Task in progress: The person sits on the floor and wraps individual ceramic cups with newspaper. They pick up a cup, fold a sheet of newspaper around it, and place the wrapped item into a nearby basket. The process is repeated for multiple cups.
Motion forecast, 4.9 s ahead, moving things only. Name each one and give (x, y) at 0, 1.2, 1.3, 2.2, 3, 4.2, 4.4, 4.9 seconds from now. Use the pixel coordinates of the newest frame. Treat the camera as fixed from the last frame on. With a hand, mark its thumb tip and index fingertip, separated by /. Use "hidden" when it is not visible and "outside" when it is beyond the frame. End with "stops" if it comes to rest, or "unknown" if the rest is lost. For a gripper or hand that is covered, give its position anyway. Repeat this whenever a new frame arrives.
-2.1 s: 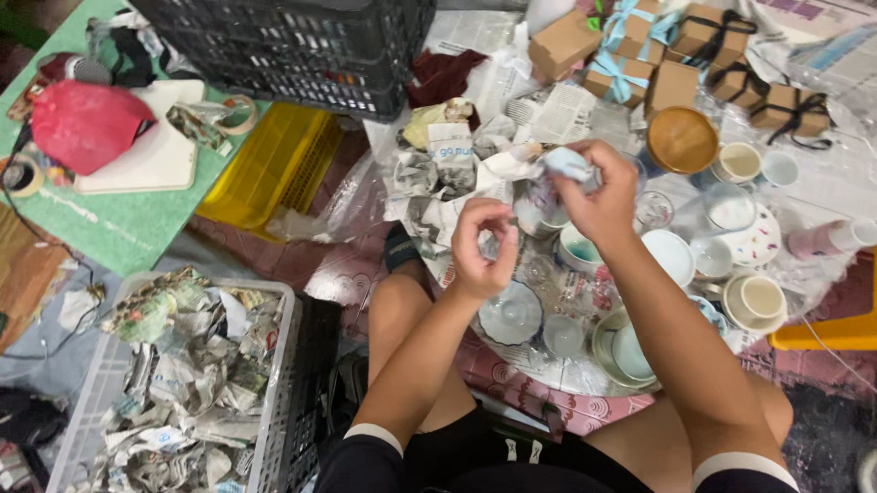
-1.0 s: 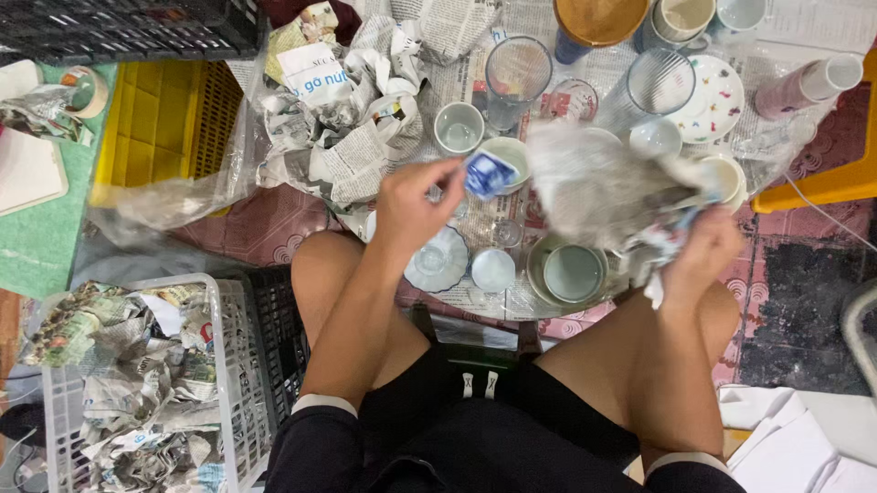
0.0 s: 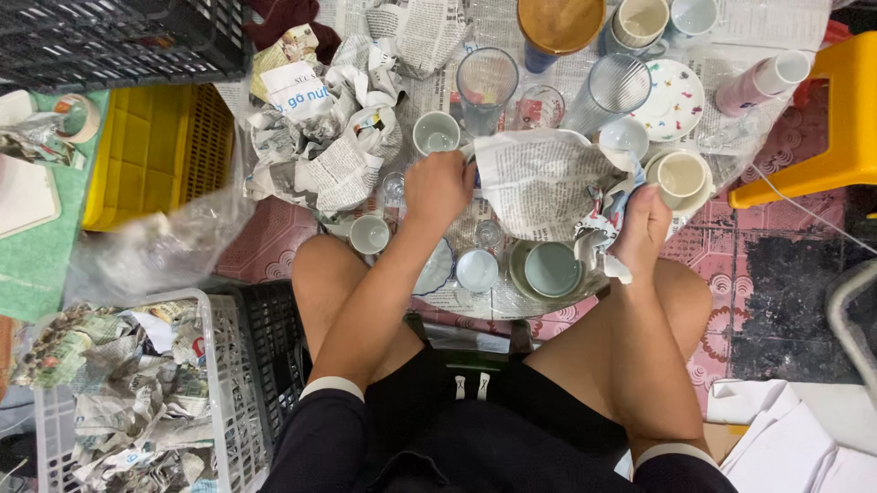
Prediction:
newspaper sheet with colorful cartoon print: (555, 189) (472, 241) (466, 185) (512, 193) (500, 198) (592, 160) (525, 197) (494, 240)
left hand: (472, 163)/(459, 168) (416, 178)/(416, 154) (420, 190)/(390, 125) (463, 205)/(460, 184) (438, 178)/(445, 174) (464, 245)/(454, 250) (461, 221)/(464, 210) (433, 204)/(440, 198)
right hand: (654, 189)/(622, 210) (527, 257)/(511, 247) (535, 227)/(527, 208) (558, 195)/(553, 197) (558, 201)/(551, 201) (651, 167)/(638, 173) (596, 185)/(590, 191) (567, 199)/(561, 187)

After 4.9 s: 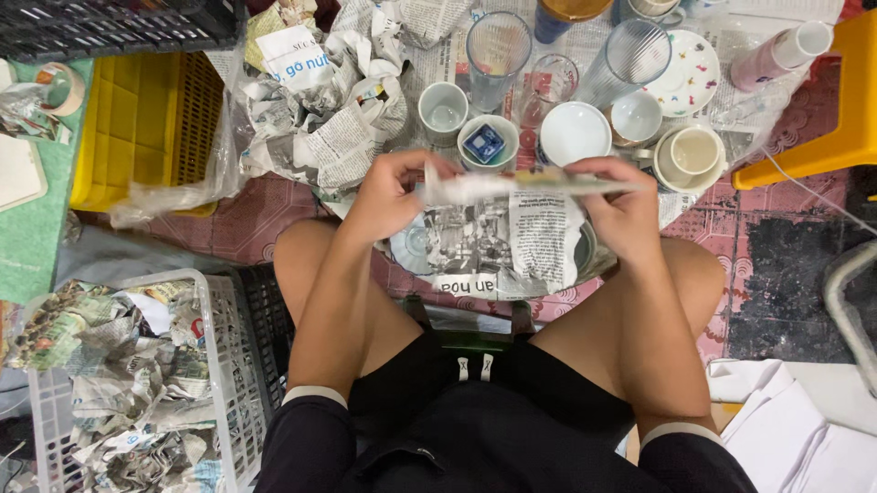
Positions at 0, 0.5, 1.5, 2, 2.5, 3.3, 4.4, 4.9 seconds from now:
newspaper sheet with colorful cartoon print: (504, 223) (491, 206) (489, 221) (487, 259) (510, 177) (506, 189) (507, 225) (457, 309)
left hand: (442, 185)/(450, 179) (437, 180)/(441, 177) (455, 173)/(451, 166) (464, 192)/(456, 192) (477, 190)/(479, 179) (464, 180)/(470, 171) (495, 229)/(493, 204) (439, 313)/(439, 288)
right hand: (580, 180)/(574, 168) (607, 179)/(585, 171) (562, 196)/(566, 186) (525, 230)/(531, 227) (566, 181)/(568, 175) (559, 179)/(563, 169) (542, 215)/(549, 194) (502, 265)/(487, 258)

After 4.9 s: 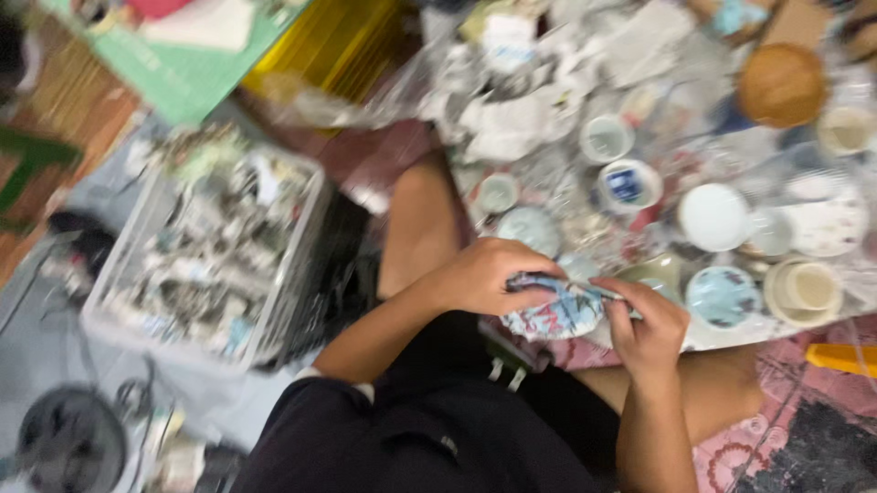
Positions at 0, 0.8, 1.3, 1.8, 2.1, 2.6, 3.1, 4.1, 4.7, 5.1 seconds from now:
newspaper sheet with colorful cartoon print: (554, 307) (469, 317) (453, 310) (447, 307) (431, 303) (386, 308) (389, 273) (385, 283) (380, 287) (271, 229)
left hand: (542, 299)/(553, 279) (445, 320)/(454, 302) (418, 305)/(425, 284) (396, 311)/(415, 320) (393, 308)/(404, 283) (379, 309)/(386, 290) (371, 286)/(373, 240) (353, 309)/(360, 289) (361, 283)/(364, 273) (254, 235)/(252, 225)
right hand: (610, 291)/(603, 277) (489, 310)/(491, 291) (483, 302)/(494, 290) (482, 301)/(492, 275) (461, 300)/(474, 280) (411, 311)/(418, 309) (412, 281)/(426, 273) (411, 279)/(422, 243) (401, 273)/(396, 263) (341, 324)/(319, 278)

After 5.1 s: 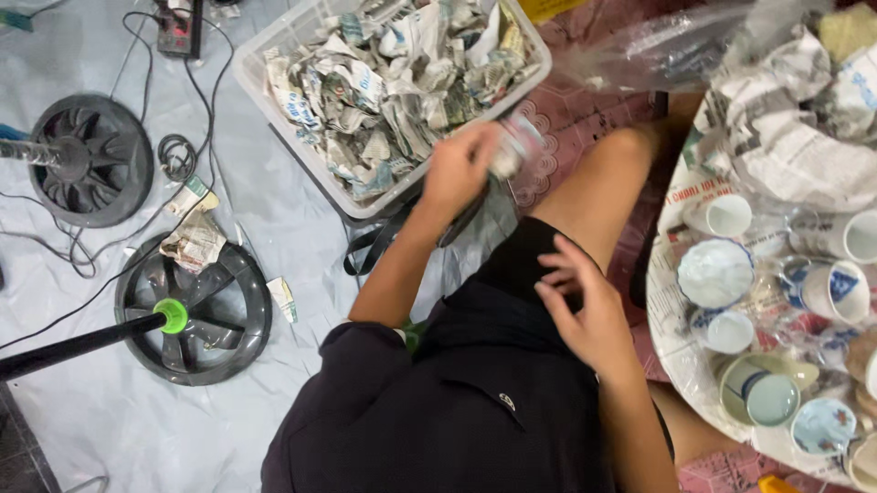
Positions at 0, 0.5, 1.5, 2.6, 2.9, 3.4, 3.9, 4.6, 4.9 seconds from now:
newspaper sheet with colorful cartoon print: (513, 145) (411, 119) hidden hidden hidden hidden hidden hidden hidden
crumpled newspaper wrap with blue lettering: (802, 164) (802, 164) (802, 164) (795, 178) (871, 177) (647, 312) (650, 334) (676, 409) (673, 421)
small black cup: hidden hidden hidden (776, 162) (852, 156) (671, 296) (640, 328) (677, 419) (683, 413)
left hand: (495, 139)/(496, 127) (425, 137)/(420, 139) (673, 324)/(681, 318) (675, 307)/(687, 294) (671, 294)/(695, 267) (598, 272)/(635, 275) (606, 288)/(616, 278) (668, 371)/(686, 367) (631, 351)/(638, 360)
right hand: (544, 288)/(562, 237) (501, 309)/(506, 258) (784, 358)/(797, 332) (741, 198)/(751, 175) (797, 203)/(819, 168) (676, 359)/(670, 343) (665, 410)/(690, 395) (696, 422)/(703, 438) (688, 457)/(725, 443)

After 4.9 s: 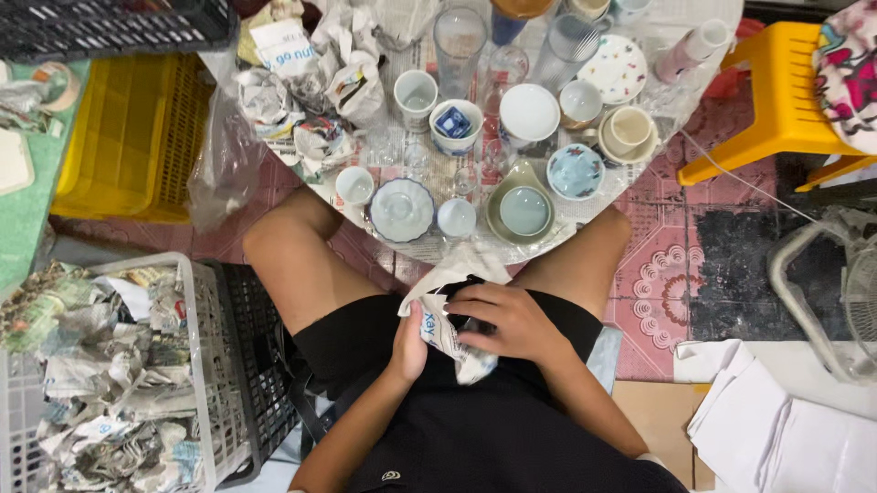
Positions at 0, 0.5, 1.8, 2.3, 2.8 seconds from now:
crumpled newspaper wrap with blue lettering: (456, 315) (452, 323) (451, 261) (417, 246) (295, 302)
small black cup: (462, 296) (473, 291) (612, 62) (621, 57) hidden
left hand: (413, 300)/(437, 286) (409, 287)/(443, 286) (436, 242)/(452, 246) (386, 237)/(407, 232) (278, 299)/(302, 273)
right hand: (463, 338)/(454, 309) (500, 319)/(498, 307) (603, 83)/(615, 77) (598, 89)/(609, 76) (546, 110)/(554, 66)

